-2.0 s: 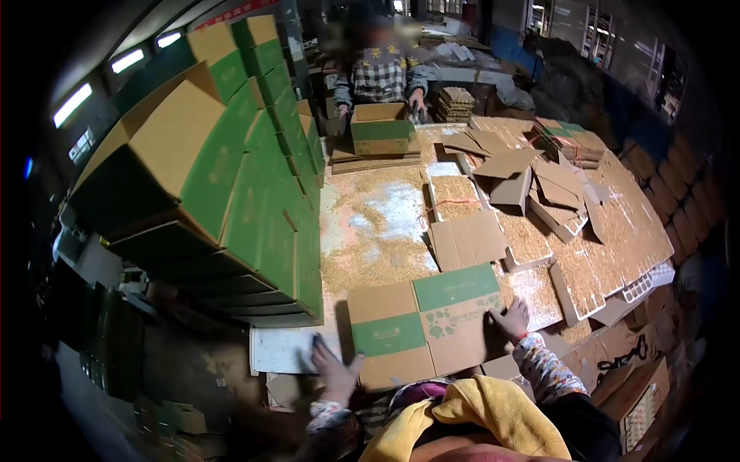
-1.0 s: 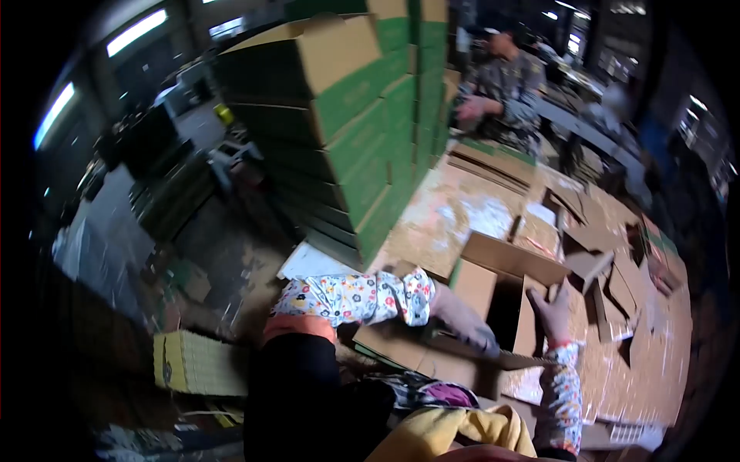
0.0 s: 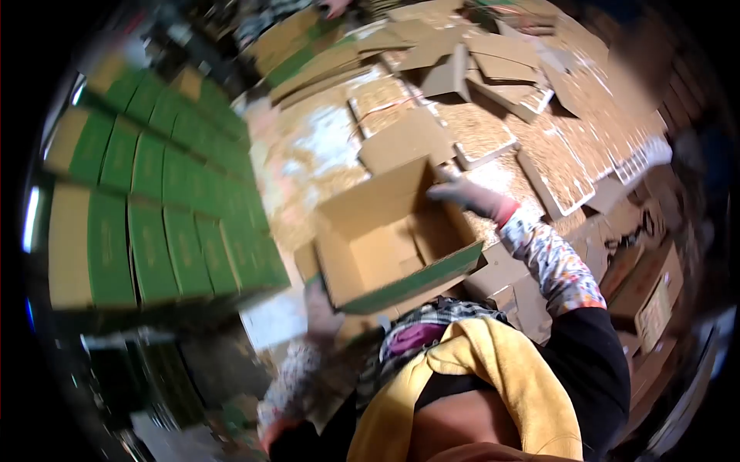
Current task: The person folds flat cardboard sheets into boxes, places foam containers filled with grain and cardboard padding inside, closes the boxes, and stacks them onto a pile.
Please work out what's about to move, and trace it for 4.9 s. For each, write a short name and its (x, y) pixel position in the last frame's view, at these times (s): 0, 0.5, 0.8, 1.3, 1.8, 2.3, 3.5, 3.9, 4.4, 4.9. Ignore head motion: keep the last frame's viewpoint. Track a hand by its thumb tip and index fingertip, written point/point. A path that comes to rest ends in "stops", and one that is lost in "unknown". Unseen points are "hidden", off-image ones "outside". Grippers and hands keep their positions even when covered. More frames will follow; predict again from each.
green and brown cardboard box: (395, 237) (396, 257) (396, 256) (396, 260) (393, 240) (387, 238) (391, 239) (387, 233) (387, 233) (350, 214)
white foam tray of grain: (555, 173) (555, 176) (543, 183) (410, 180) (387, 239) (387, 239) (387, 239) (387, 239) hidden hidden
flat cardboard padding sheet: hidden hidden hidden hidden hidden hidden (414, 164) (393, 230) (385, 242) (337, 206)
left hand: (344, 301)/(336, 282) (329, 258)/(319, 237) (327, 258)/(313, 237) (302, 193)/(317, 188) (315, 231)/(308, 223) (317, 225)/(309, 219) (316, 221)/(311, 221) (370, 281)/(363, 252) (315, 280)/(306, 271) (264, 275)/(274, 260)
right hand: (437, 199)/(428, 177) (585, 199)/(576, 203) (570, 206)/(560, 201) (463, 149)/(454, 152) (422, 119)/(430, 86) (425, 132)/(434, 116) (413, 176)/(392, 143) (383, 273)/(369, 239) (451, 168)/(433, 143) (419, 188)/(409, 183)

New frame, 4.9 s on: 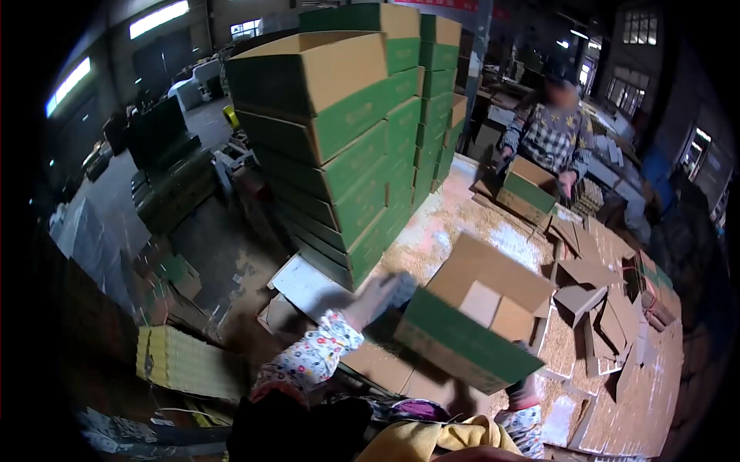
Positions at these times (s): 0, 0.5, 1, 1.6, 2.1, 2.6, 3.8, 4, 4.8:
green and brown cardboard box: (476, 314) (348, 15) (344, 40) stops
green and brown cardboard box: (405, 370) (405, 370) (405, 370) (480, 332) (496, 341) (471, 327) (481, 334) (462, 347) (457, 332)
left hand: (401, 278)/(411, 279) (249, 70)/(258, 74) (313, 202)/(289, 169) (411, 264)/(410, 265) (433, 314)/(411, 302) (424, 280)/(411, 282) (458, 321)/(457, 272) (435, 300)/(435, 293) (444, 288)/(455, 268)
right hand: (516, 345)/(512, 336) (378, 34)/(372, 65) (464, 340)/(495, 326) (548, 352)/(567, 350) (576, 340)/(583, 346) (529, 332)/(543, 314) (542, 311)/(547, 293) (471, 383)/(497, 355) (540, 354)/(533, 348)

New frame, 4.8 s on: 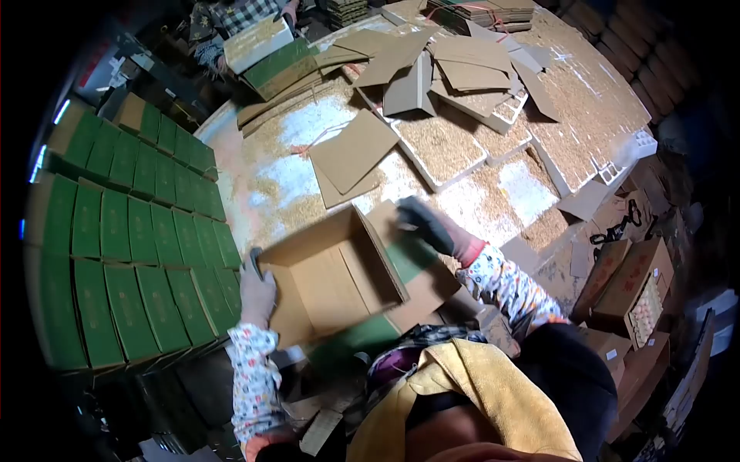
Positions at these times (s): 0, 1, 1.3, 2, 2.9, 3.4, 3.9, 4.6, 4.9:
green and brown cardboard box: (330, 277) (349, 289) (358, 303) (350, 275) (352, 280) (352, 280) (346, 283) (247, 361) (247, 361)
green and brown cardboard box: (393, 318) (393, 318) (393, 318) (393, 318) (393, 318) (393, 318) (393, 318) (393, 318) (364, 290)
white foam tray of grain: (439, 148) (368, 232) (306, 271) (356, 276) hidden hidden hidden hidden hidden
flat cardboard padding sheet: (354, 150) hidden hidden (369, 166) (344, 284) (350, 292) (340, 278) (244, 369) (244, 369)
left hand: (270, 275)/(257, 249) (261, 252)/(264, 244) (261, 261)/(270, 253) (279, 271)/(274, 265) (318, 314)/(300, 280) (327, 290)/(315, 264) (321, 301)/(310, 301) (292, 391)/(292, 388) (306, 343)/(281, 345)
right hand: (414, 205)/(405, 200) (451, 237)/(427, 210) (357, 260)/(338, 226) (398, 171)/(412, 151) (325, 335)/(325, 309) (373, 247)/(352, 235) (380, 250)/(378, 245) (269, 344)/(271, 335) (421, 251)/(439, 221)

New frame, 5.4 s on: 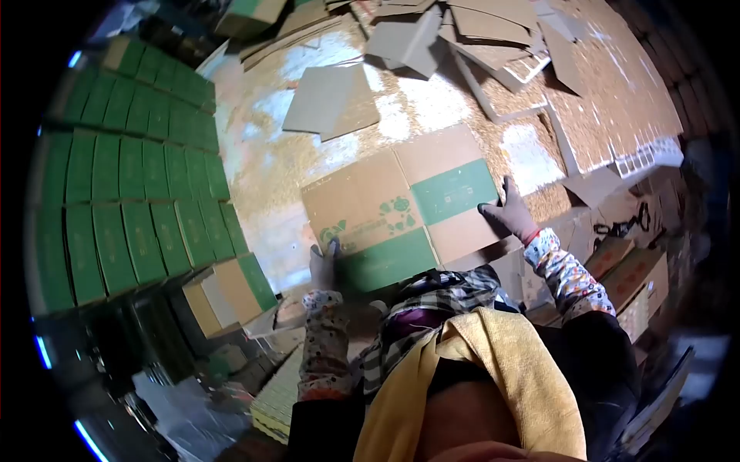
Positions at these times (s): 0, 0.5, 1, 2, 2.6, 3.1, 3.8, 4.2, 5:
green and brown cardboard box: (402, 210) (414, 181) (440, 192) (405, 196) (385, 181) (434, 168) (426, 197) (406, 165) (414, 181)
white foam tray of grain: (582, 139) (582, 139) (582, 139) (582, 139) (582, 139) (586, 136) (433, 150) (451, 165) (419, 188)
left hand: (334, 243)/(328, 241) (254, 197)/(257, 173) (397, 279)/(419, 242) (344, 210)/(323, 184) (331, 170)/(311, 155) (381, 148)/(364, 122) (359, 150)/(359, 121) (349, 163)/(338, 121) (340, 141)/(337, 126)
right hand: (482, 205)/(502, 180) (528, 113)/(539, 101) (458, 150)/(509, 103) (453, 178)/(468, 141) (519, 135)/(517, 113) (593, 164)/(598, 171) (480, 130)/(486, 135) (496, 168)/(506, 123) (436, 147)/(418, 125)

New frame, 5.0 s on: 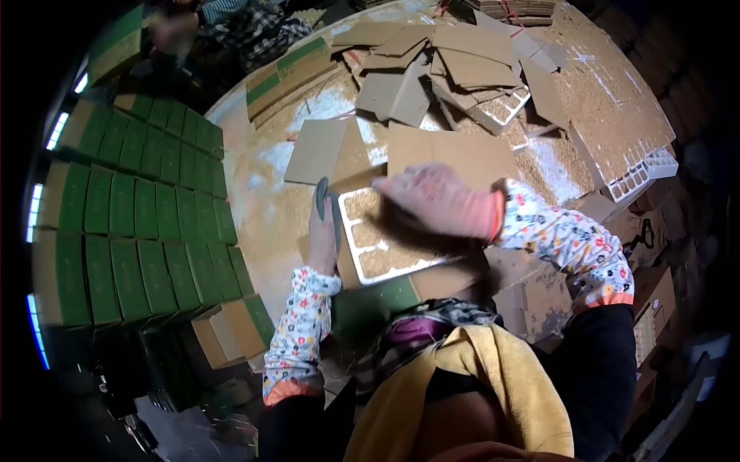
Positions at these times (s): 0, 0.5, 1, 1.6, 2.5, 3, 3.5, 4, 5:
green and brown cardboard box: (399, 231) (396, 216) (396, 216) (389, 214) (238, 336) (238, 335) (221, 331) stops
green and brown cardboard box: (393, 295) (393, 295) (393, 295) (393, 295) (393, 295) (393, 295) (393, 295) (434, 241) (453, 194)
flat cardboard padding sheet: (451, 167) (389, 246) (398, 211) (393, 226) (222, 346) (230, 338) (208, 341) hidden hidden
left hand: (327, 199)/(325, 184) (398, 257)/(389, 219) (394, 264)/(386, 226) (357, 233)/(348, 228) (245, 353)/(239, 353) (245, 351)/(243, 350) (306, 329)/(312, 324) (366, 252)/(365, 249) (329, 195)/(328, 187)
right hand: (401, 205)/(385, 187) (426, 237)/(433, 188) (402, 259)/(401, 229) (437, 196)/(433, 188) (234, 335)/(234, 304) (243, 337)/(262, 313) (339, 293)/(337, 266) (491, 209)/(495, 189) (542, 159)/(557, 144)

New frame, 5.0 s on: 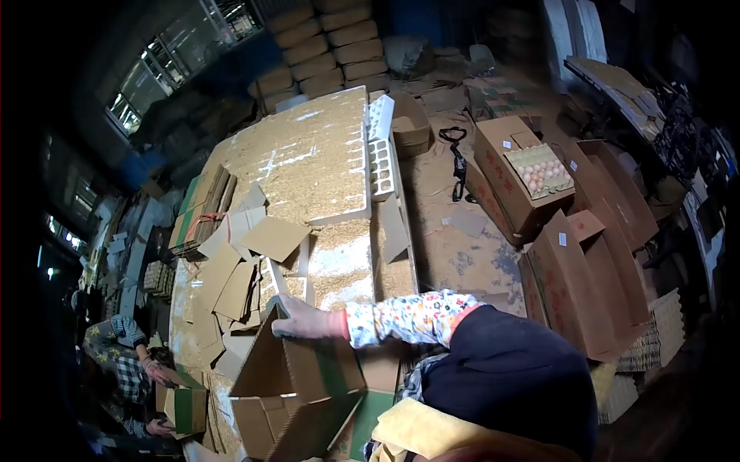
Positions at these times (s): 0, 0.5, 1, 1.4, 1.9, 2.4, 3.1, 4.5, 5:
green and brown cardboard box: (291, 387) (313, 385) (308, 383) (297, 393) (307, 389) (295, 395) (318, 399) (309, 388) (309, 388)
white foam tray of grain: (339, 202) (339, 202) (339, 202) (339, 202) (337, 204) (291, 307) (264, 389) (297, 408) hidden
flat cardboard padding sheet: hidden hidden hidden hidden hidden hidden hidden (250, 364) (297, 410)
left hand: (253, 459)/(252, 454) (295, 411)/(274, 409) (296, 425)/(295, 415) (284, 425)/(263, 433) (286, 434)/(260, 429) (261, 433)/(262, 421) (270, 433)/(266, 428) (273, 429)/(245, 449) (337, 412)/(307, 406)
right hand: (272, 326)/(274, 297) (273, 350)/(282, 342) (294, 313)/(300, 330) (281, 357)/(280, 348) (358, 194)/(358, 197) (341, 283)/(320, 271) (264, 339)/(268, 336) (256, 324)/(248, 318) (295, 384)/(265, 392)

